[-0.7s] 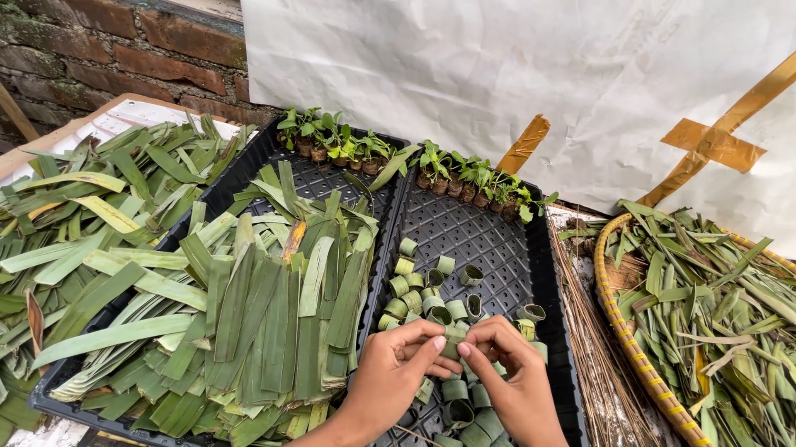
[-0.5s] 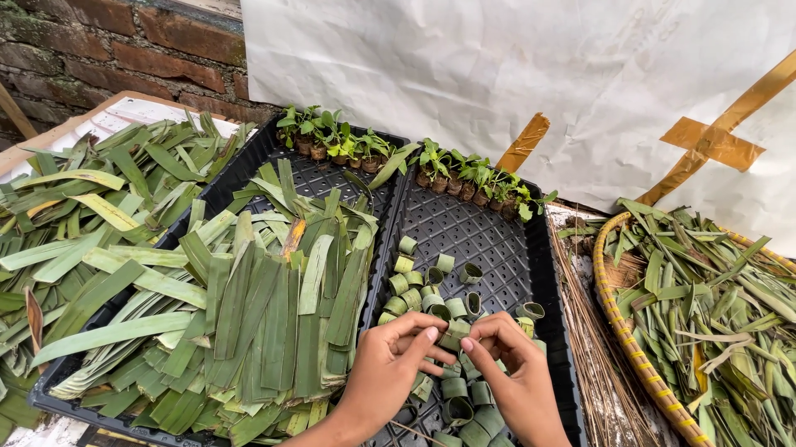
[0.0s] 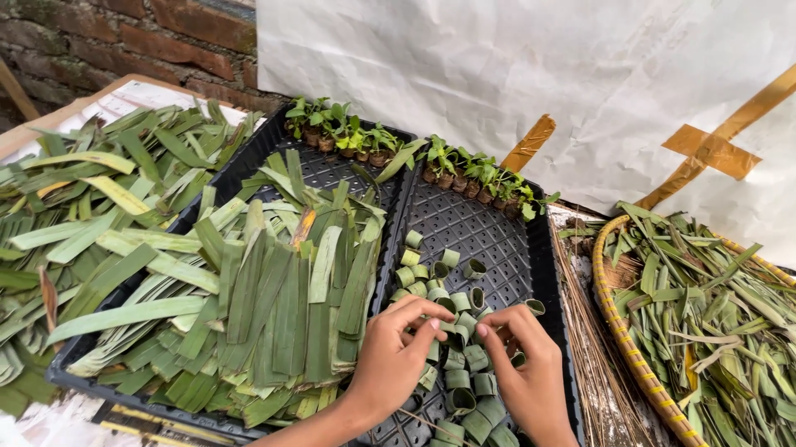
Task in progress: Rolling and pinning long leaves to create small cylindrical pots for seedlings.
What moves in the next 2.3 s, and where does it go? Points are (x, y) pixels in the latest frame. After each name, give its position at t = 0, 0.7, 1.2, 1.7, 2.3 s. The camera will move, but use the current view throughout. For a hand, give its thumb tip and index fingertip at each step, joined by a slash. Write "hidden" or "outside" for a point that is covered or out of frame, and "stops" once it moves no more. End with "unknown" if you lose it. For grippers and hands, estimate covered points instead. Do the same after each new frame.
long green leaf strip: (297, 317) (297, 317) (297, 317) (340, 321) (323, 321)
left hand: (436, 322)/(456, 323) (287, 344)/(296, 314) (286, 350)/(287, 312) (346, 325)/(334, 328) (267, 329)/(267, 320)
right hand: (480, 326)/(476, 334) (325, 336)/(336, 325) (329, 304)/(327, 309) (351, 315)/(357, 328) (334, 293)/(347, 288)

